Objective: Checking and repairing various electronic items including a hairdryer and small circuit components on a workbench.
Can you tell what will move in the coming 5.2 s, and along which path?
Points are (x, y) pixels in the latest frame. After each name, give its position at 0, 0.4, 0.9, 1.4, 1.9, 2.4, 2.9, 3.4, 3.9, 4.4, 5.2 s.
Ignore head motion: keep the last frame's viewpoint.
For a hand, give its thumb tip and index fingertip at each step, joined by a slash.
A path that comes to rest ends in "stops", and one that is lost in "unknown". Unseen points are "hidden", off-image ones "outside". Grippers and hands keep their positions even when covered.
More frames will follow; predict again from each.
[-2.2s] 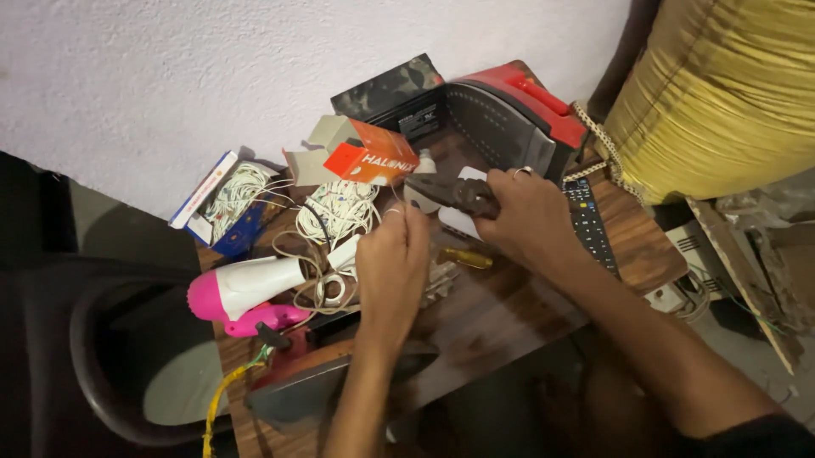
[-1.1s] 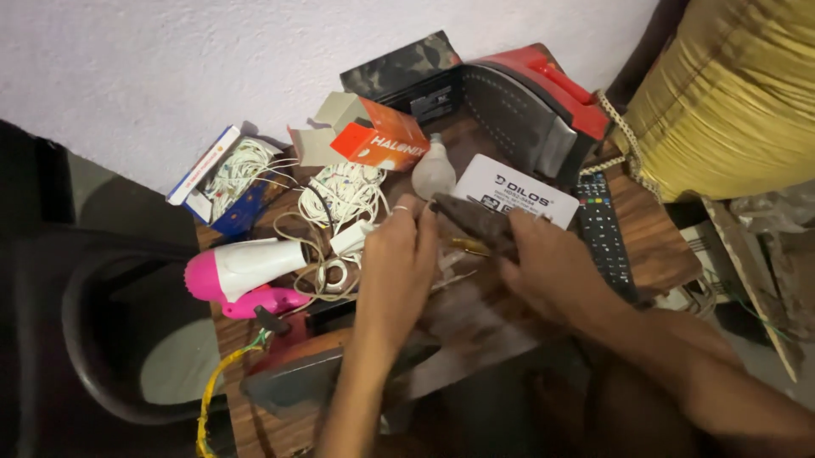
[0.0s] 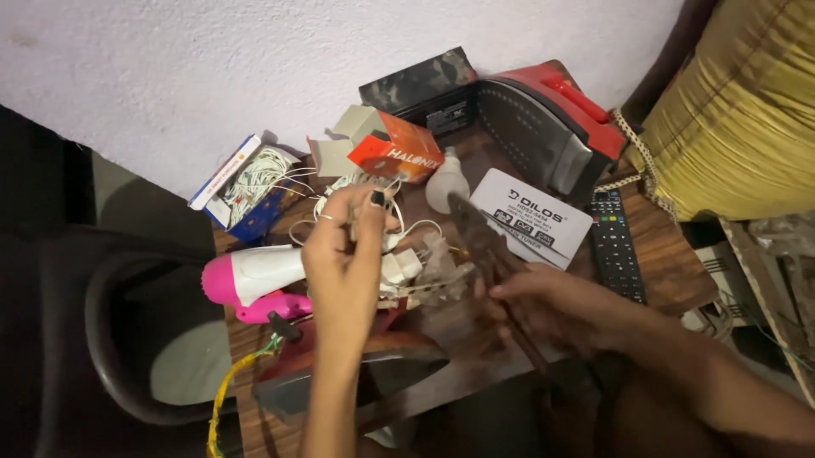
dark metal pliers: (490, 261) (458, 274) (468, 259) (473, 254) (476, 253) (466, 252) (462, 250) (474, 218) (451, 245) (492, 225) (494, 241)
thin white wire: (387, 195) (398, 198) (413, 209) (422, 215) (423, 218) (413, 225) (407, 224) (415, 227) (415, 227) (411, 227) (360, 188)
left hand: (377, 204)/(385, 194) (386, 214)/(394, 205) (402, 227)/(408, 219) (409, 229)/(417, 225) (414, 231)/(417, 225) (456, 222)/(457, 205) (448, 218)/(447, 202) (471, 235)/(398, 200) (508, 262)/(502, 263) (456, 226)/(424, 220) (342, 203)/(348, 186)
right hand: (497, 291)/(483, 295) (478, 311)/(467, 299) (483, 300)/(468, 264) (487, 296)/(472, 280) (480, 292)/(478, 288) (467, 299)/(463, 282) (465, 287)/(461, 286) (480, 268)/(471, 259) (472, 291)/(459, 256) (500, 286)/(491, 287) (519, 279)/(494, 262)

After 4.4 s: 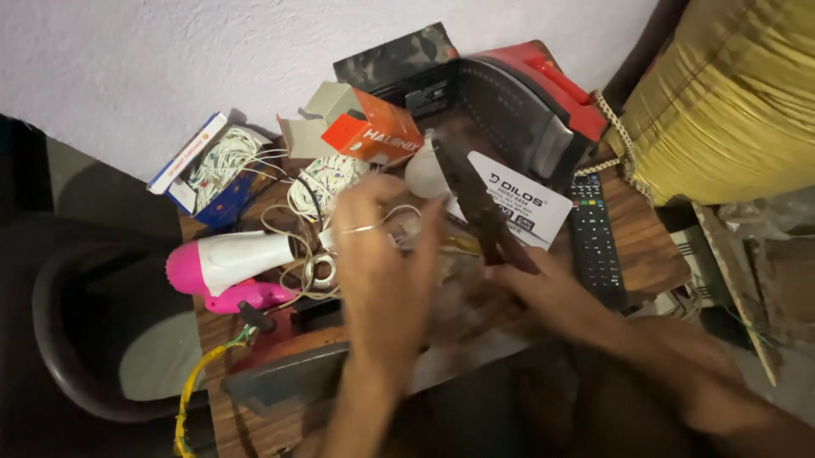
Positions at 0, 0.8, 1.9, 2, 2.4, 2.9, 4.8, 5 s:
dark metal pliers: (481, 210) (485, 226) (453, 257) (453, 257) (453, 256) (450, 256) hidden hidden
thin white wire: (401, 210) (346, 168) (380, 191) (380, 191) (379, 191) (395, 223) (432, 215) (442, 206)
left hand: (449, 209)/(415, 202) (328, 183)/(334, 165) (390, 213)/(384, 213) (397, 218)/(389, 217) (404, 214)/(397, 218) (448, 225)/(442, 210) (424, 216)/(424, 205) (426, 213)/(428, 201)
right hand: (490, 271)/(480, 273) (511, 264)/(483, 248) (474, 300)/(456, 299) (473, 299)/(457, 300) (468, 299)/(457, 301) (450, 289)/(448, 288) unknown

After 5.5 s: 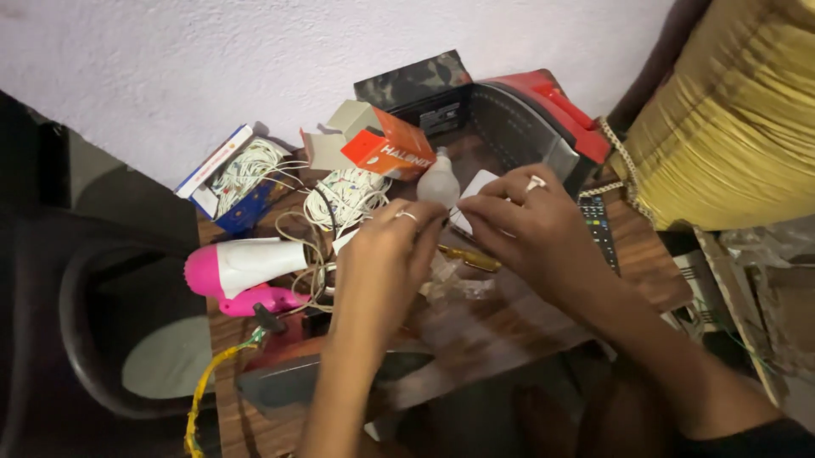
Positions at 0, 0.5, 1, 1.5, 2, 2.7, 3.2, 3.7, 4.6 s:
metal tweezers: (460, 230) (460, 230) (460, 230) (460, 230) (460, 230) (471, 211) (511, 183) (510, 190) (502, 190)
thin white wire: (450, 211) (463, 218) (457, 210) (456, 214) (446, 199) (423, 209) (416, 212) (430, 219) (445, 221)
left hand: (437, 224)/(438, 210) (452, 226)/(450, 215) (459, 228)/(454, 222) (451, 211)/(440, 226) (438, 207)/(433, 217) (418, 215)/(418, 207) (411, 217)/(416, 203) (420, 224)/(421, 221) (433, 227)/(436, 225)
right hand: (471, 221)/(466, 199) (469, 227)/(469, 209) (466, 209)/(469, 197) (464, 217)/(462, 196) (470, 198)/(461, 180) (475, 246)/(480, 230) (507, 186)/(509, 180) (508, 189)/(511, 175) (491, 202)/(510, 180)

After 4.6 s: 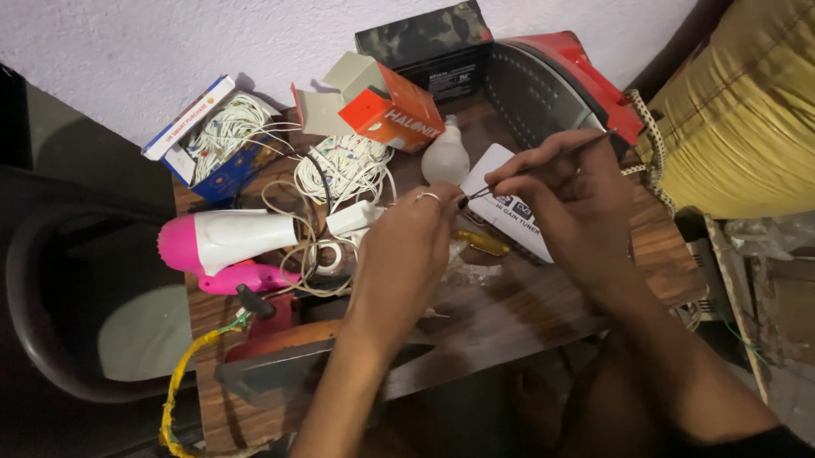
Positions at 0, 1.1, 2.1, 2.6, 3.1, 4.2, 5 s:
metal tweezers: (535, 165) (538, 175) (515, 139) (608, 63) (560, 156) (606, 72) (546, 178)
thin white wire: (463, 197) (465, 195) (457, 186) (425, 196) (440, 183) stops
left hand: (451, 204)/(452, 201) (450, 202)/(453, 197) (459, 188)/(448, 219) (460, 214)/(451, 235) (433, 197)/(427, 242) (440, 198)/(438, 237) (440, 194)/(458, 220)
right hand: (516, 179)/(542, 155) (504, 185)/(514, 169) (488, 144)/(500, 139) (556, 77)/(571, 73) (529, 168)/(546, 142) (563, 86)/(579, 77) (502, 189)/(514, 169)

